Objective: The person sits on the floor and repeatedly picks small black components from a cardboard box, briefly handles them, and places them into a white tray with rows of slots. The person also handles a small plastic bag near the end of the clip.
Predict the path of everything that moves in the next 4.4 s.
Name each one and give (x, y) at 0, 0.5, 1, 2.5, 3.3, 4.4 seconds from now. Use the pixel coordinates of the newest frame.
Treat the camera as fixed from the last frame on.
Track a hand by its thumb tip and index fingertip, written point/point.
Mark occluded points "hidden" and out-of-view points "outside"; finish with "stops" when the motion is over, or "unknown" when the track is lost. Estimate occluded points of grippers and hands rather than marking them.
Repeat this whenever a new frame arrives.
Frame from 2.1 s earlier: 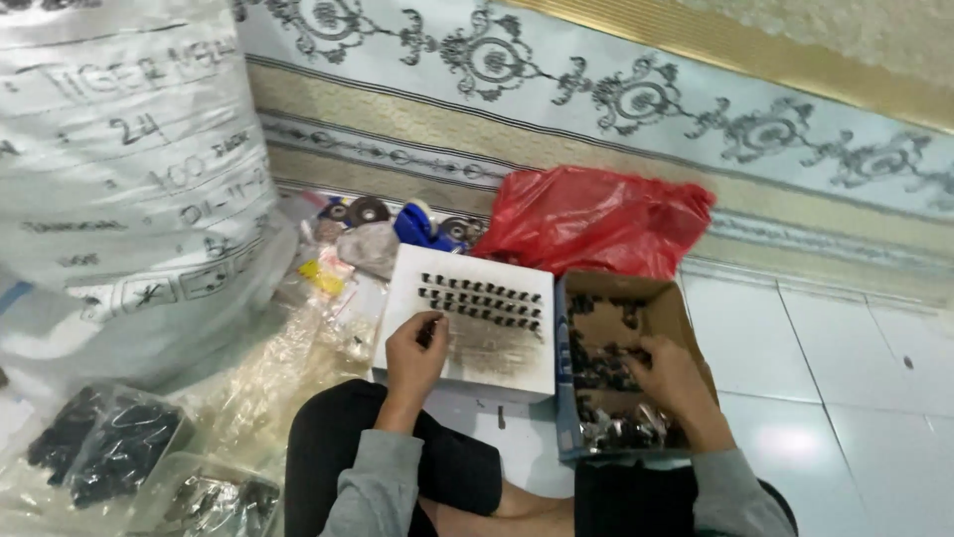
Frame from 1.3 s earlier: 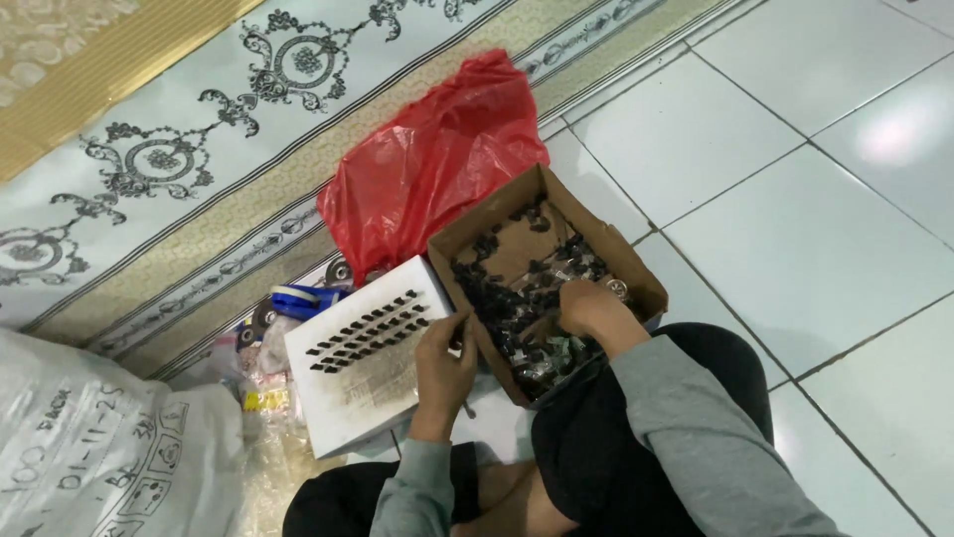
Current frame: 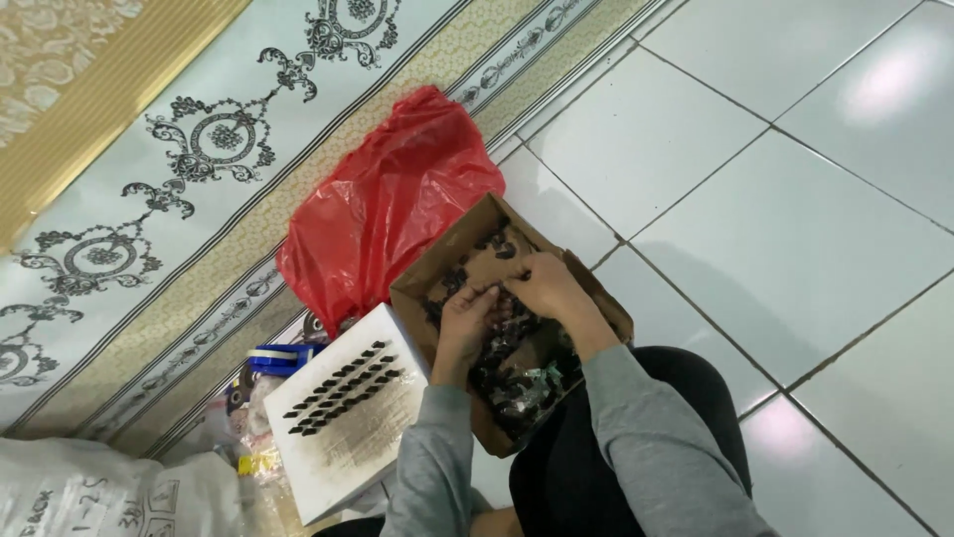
small black component: hidden hidden hidden (307, 493) (293, 507) hidden
left hand: (498, 288)/(495, 292) (498, 283)/(499, 288) (527, 312)/(528, 314) (295, 490)/(302, 471) (280, 501)/(282, 485) (275, 508)/(267, 485)
right hand: (506, 283)/(515, 280) (513, 279)/(517, 286) (540, 308)/(539, 319) (324, 461)/(331, 458) (293, 488)/(300, 488) (264, 472)/(260, 468)

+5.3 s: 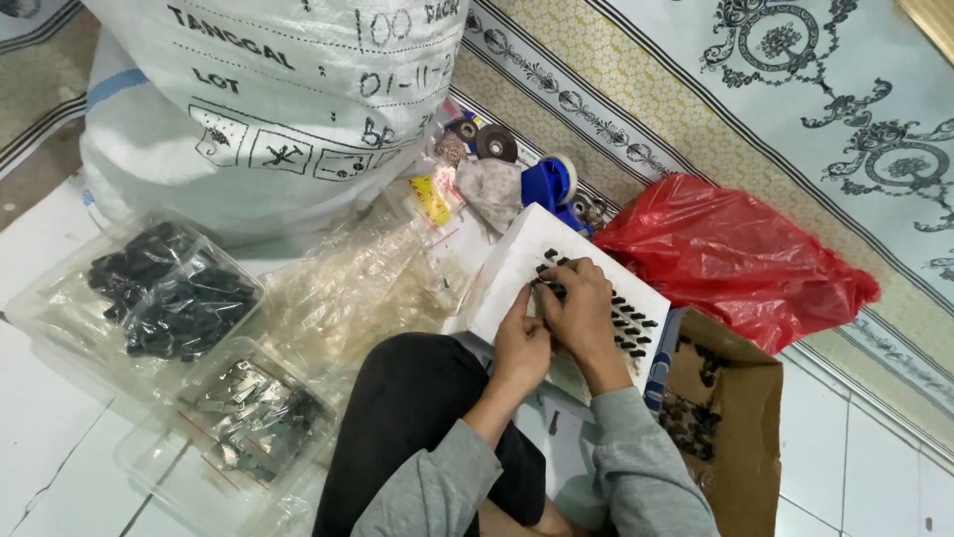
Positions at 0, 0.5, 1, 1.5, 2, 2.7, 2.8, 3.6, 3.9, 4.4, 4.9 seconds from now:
small clear plastic bag: hidden hidden hidden hidden hidden (642, 493) (649, 492) (637, 481) (656, 507) (700, 527) (644, 512)
small black component: hidden hidden (520, 328) (422, 294) (322, 259) hidden hidden hidden hidden hidden hidden
left hand: (536, 327)/(524, 291) (536, 329)/(523, 290) (540, 320)/(544, 325) (330, 301)/(332, 309) (349, 269)/(331, 231) (602, 494)/(629, 465) (614, 488)/(639, 462) (625, 481)/(622, 491) (633, 484)/(611, 514) (662, 511)/(618, 535) (618, 476)/(603, 512)
right hand: (542, 288)/(544, 282) (541, 288)/(544, 276) (536, 461)/(531, 451) (540, 468)/(532, 482) (544, 475)/(534, 483) (675, 496)/(660, 495) (682, 497)/(670, 498) (683, 479)/(667, 470) (704, 496)/(698, 474) outside (696, 490)/(691, 478)

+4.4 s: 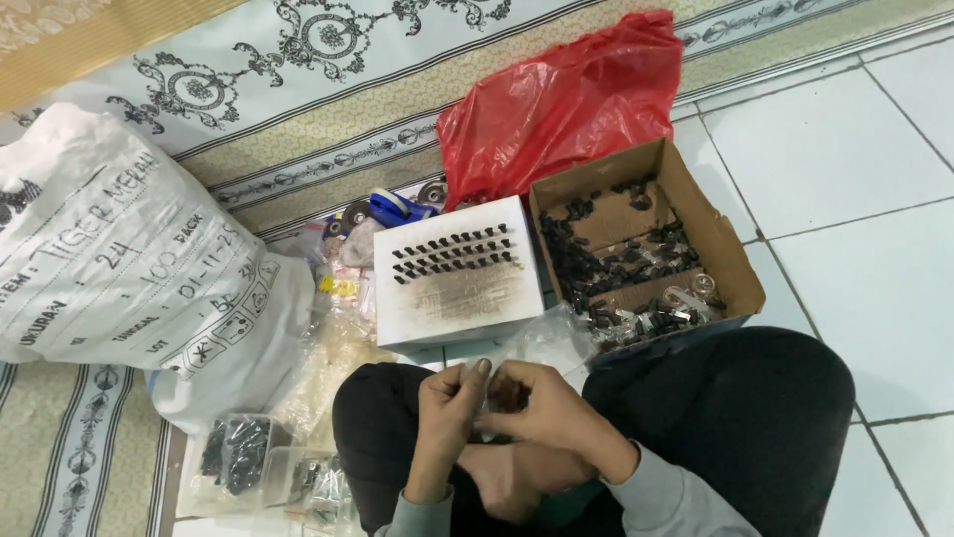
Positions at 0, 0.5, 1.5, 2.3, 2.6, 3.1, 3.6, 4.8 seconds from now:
small clear plastic bag: (534, 351) (504, 371) (508, 362) (496, 379) (502, 375) (523, 357) (497, 354) (500, 352)
left hand: (486, 364)/(460, 404) (448, 365)/(445, 397) (522, 359)/(515, 342) (496, 379)/(502, 382) (523, 399)/(507, 367) (521, 386)/(514, 385) (480, 361)/(486, 362) (488, 372)/(479, 367)
right hand: (472, 412)/(502, 408) (552, 321)/(554, 315) (519, 363)/(533, 378) (504, 384)/(501, 387) (507, 385)/(489, 380) (529, 355)/(536, 331) (528, 366)/(531, 355) (529, 363)/(525, 356)

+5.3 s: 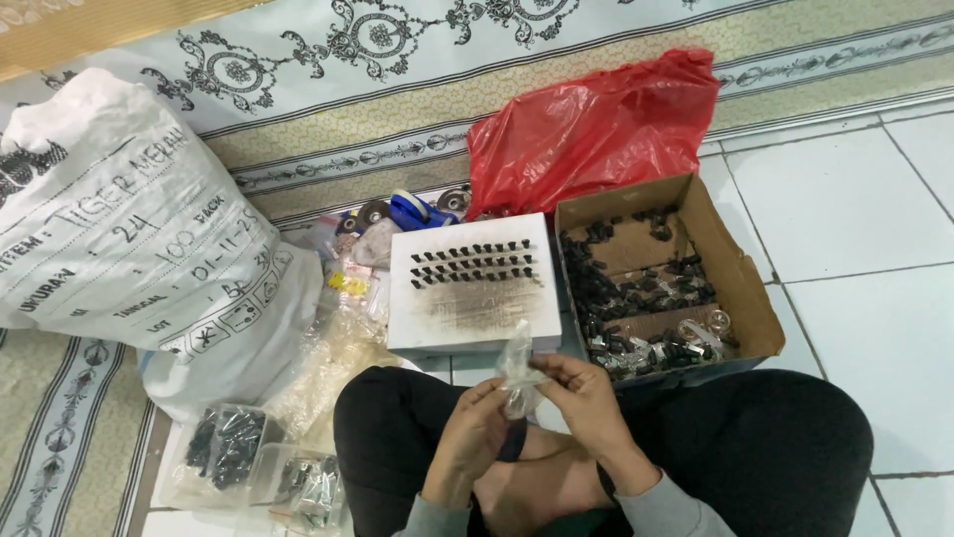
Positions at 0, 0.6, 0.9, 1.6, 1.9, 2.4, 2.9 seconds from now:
small clear plastic bag: (517, 373) (524, 366) (517, 366) (513, 363) (486, 348) (479, 345) (466, 324)
left hand: (508, 383)/(519, 382) (509, 393)/(510, 385) (496, 391)/(495, 381) (496, 358)/(495, 359) (470, 345)/(470, 348) (465, 346)/(465, 346) (453, 325)/(455, 323)
right hand: (534, 381)/(529, 360) (542, 371)/(560, 334) (541, 376)/(540, 346) (531, 353)/(538, 338) (511, 290)/(534, 251) (521, 266)/(518, 262) (517, 248)/(516, 238)

